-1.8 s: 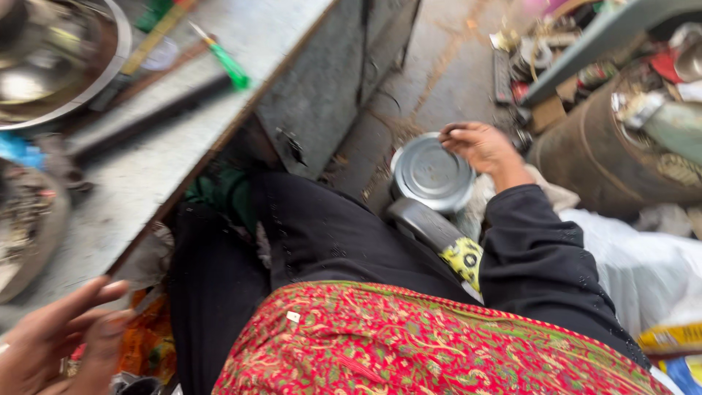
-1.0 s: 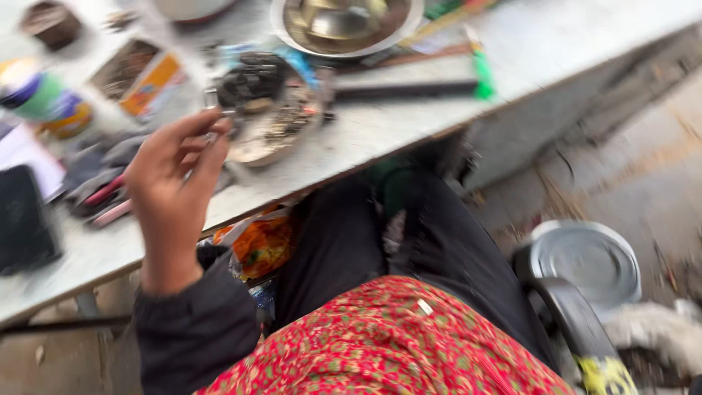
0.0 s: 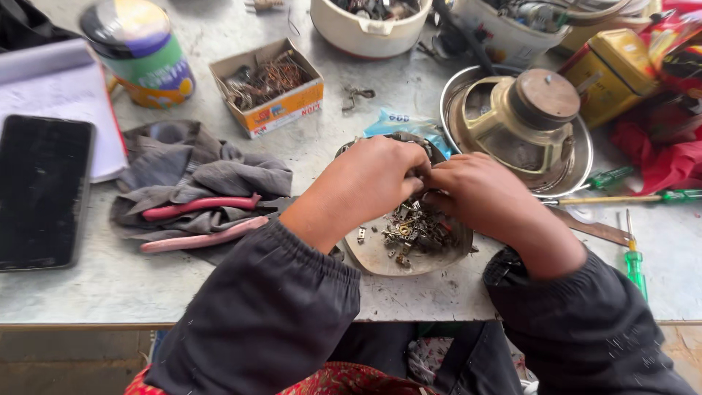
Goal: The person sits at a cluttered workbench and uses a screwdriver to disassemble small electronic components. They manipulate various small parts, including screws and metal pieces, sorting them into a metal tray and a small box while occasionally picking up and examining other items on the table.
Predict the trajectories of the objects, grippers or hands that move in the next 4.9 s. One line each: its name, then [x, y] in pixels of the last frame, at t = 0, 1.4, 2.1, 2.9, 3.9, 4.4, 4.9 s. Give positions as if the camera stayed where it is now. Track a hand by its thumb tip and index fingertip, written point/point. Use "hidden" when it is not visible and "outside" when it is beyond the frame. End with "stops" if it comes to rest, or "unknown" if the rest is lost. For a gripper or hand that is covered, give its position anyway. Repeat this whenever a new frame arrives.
tiny metal piece with wire: hidden [441, 163] [448, 155] [457, 162] [447, 145] [450, 142] [452, 140]
left hand: [417, 189]/[421, 176] [436, 161]/[435, 151] [441, 149]/[430, 161] [454, 153]/[441, 160] [439, 144]/[428, 158] [342, 84]/[348, 83] [437, 145]/[446, 135]
right hand: [432, 206]/[429, 193] [445, 176]/[452, 159] [451, 169]/[454, 156] [466, 175]/[468, 166] [452, 169]/[458, 157] [519, 115]/[504, 113] [461, 149]/[460, 132]

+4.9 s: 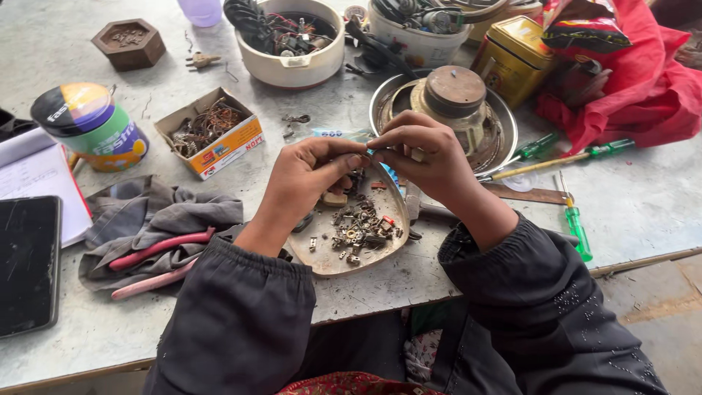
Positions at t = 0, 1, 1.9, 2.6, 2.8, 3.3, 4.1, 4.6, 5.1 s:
tiny metal piece with wire: [369, 151] [383, 149] [460, 105] [454, 102] hidden hidden hidden hidden hidden
left hand: [355, 159]/[364, 148] [213, 117]/[208, 119] [277, 126]/[271, 113] [303, 136]/[301, 119] [321, 142]/[320, 124] [363, 192]/[370, 183] [353, 184]/[360, 189] [354, 185]/[358, 180] [346, 153]/[345, 148]
right hand: [379, 158]/[372, 144] [387, 155]/[386, 149] [461, 112]/[473, 113] [458, 108]/[463, 109] [458, 108]/[465, 109] [457, 107]/[458, 106] [461, 98]/[454, 89] [387, 196]/[377, 188] [378, 210]/[371, 199]

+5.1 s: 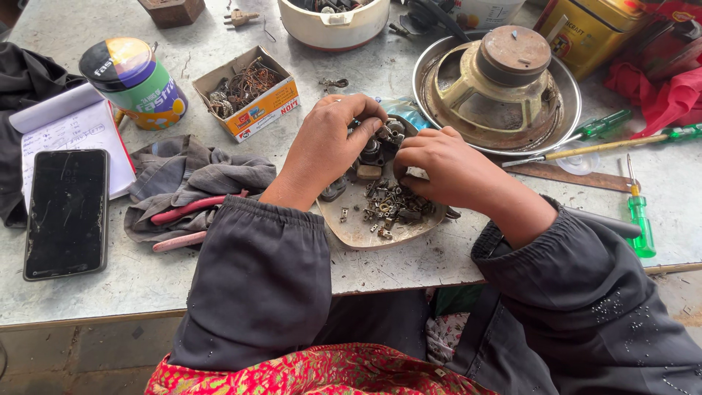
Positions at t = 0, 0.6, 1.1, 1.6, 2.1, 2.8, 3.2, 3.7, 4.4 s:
left hand: [378, 123]/[378, 117] [382, 124]/[379, 120] [391, 140]/[394, 129] [368, 177]/[383, 173] [366, 176]/[378, 177] [383, 167]/[382, 154] [394, 154]/[394, 141] [394, 156]/[396, 139] [397, 147]/[400, 112]
right hand: [409, 186]/[402, 175] [423, 280]/[414, 271] [418, 187]/[407, 173] [419, 175]/[407, 164] [417, 187]/[392, 180] [416, 195]/[407, 183] [530, 83]/[534, 78] [515, 86]/[524, 74] [455, 107]/[453, 95]

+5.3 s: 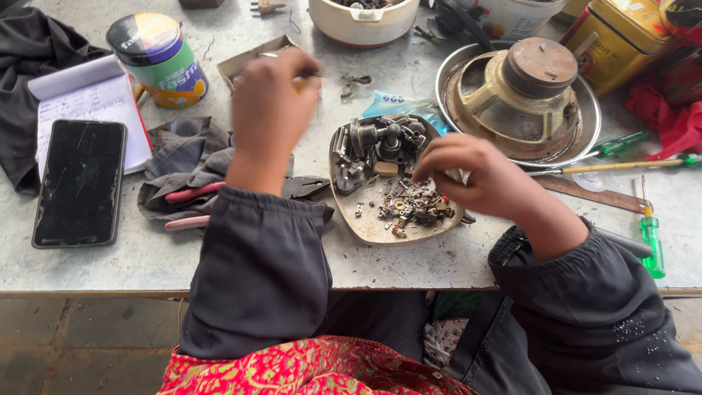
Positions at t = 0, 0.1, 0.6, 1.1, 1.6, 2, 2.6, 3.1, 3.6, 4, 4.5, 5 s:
small metal contact clip: hidden hidden hidden hidden [415, 164] [422, 146] [421, 139] [426, 131] [429, 129] [426, 139] [550, 81] [543, 87]
left hand: [318, 79]/[316, 71] [280, 81]/[278, 76] [301, 77]/[292, 65] [389, 142]/[391, 132] [408, 179]/[412, 156] [415, 163]/[416, 143] [421, 154]/[419, 144] [423, 131]/[426, 118] [420, 119]/[423, 118] [427, 127]/[426, 126] [423, 119]/[421, 83] [422, 127]/[425, 96]
right hand: [435, 182]/[417, 178] [430, 198]/[408, 197] [401, 217]/[390, 202] [415, 212]/[402, 198] [429, 160]/[420, 148] [434, 156]/[431, 129] [440, 150]/[440, 143] [436, 146]/[437, 128] [439, 145]/[439, 127] [435, 147]/[431, 132] [536, 90]/[549, 81] [533, 94]/[544, 85]

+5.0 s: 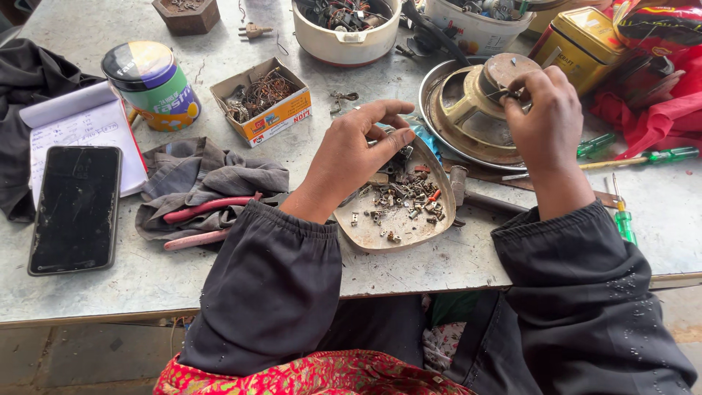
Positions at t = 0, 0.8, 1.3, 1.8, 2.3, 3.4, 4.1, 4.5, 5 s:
small metal contact clip: [516, 95] [429, 136] [431, 137] [430, 134] [424, 134] [531, 76] [541, 74] [546, 72] [545, 81]
left hand: [411, 136]/[411, 109] [423, 153]/[426, 117] [420, 143]/[424, 134] [418, 134]/[424, 125] [413, 131]/[414, 130] [399, 111]/[407, 116] [399, 116]/[406, 119] stops
right hand: [507, 102]/[516, 93] [440, 139]/[434, 132] [444, 145]/[437, 112] [439, 142]/[440, 130] [434, 147]/[427, 121] [532, 88]/[542, 79] [582, 72]/[594, 60] [556, 68]/[561, 70] [557, 73]/[559, 72]

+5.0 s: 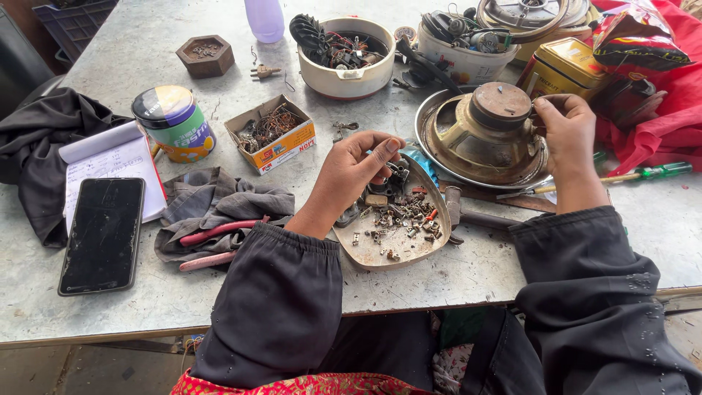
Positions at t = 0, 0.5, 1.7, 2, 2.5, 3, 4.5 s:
left hand: [393, 144]/[401, 146] [397, 150]/[403, 147] [382, 199]/[379, 184] [379, 195]/[376, 182] [310, 120]/[305, 109] [275, 118]/[267, 111] [399, 221]/[404, 218]
right hand: [543, 98]/[546, 97] [542, 98]/[549, 91] [424, 161]/[418, 152] [415, 199]/[399, 191] [407, 209]/[393, 206] [386, 219]/[380, 210] [475, 133]/[479, 128]

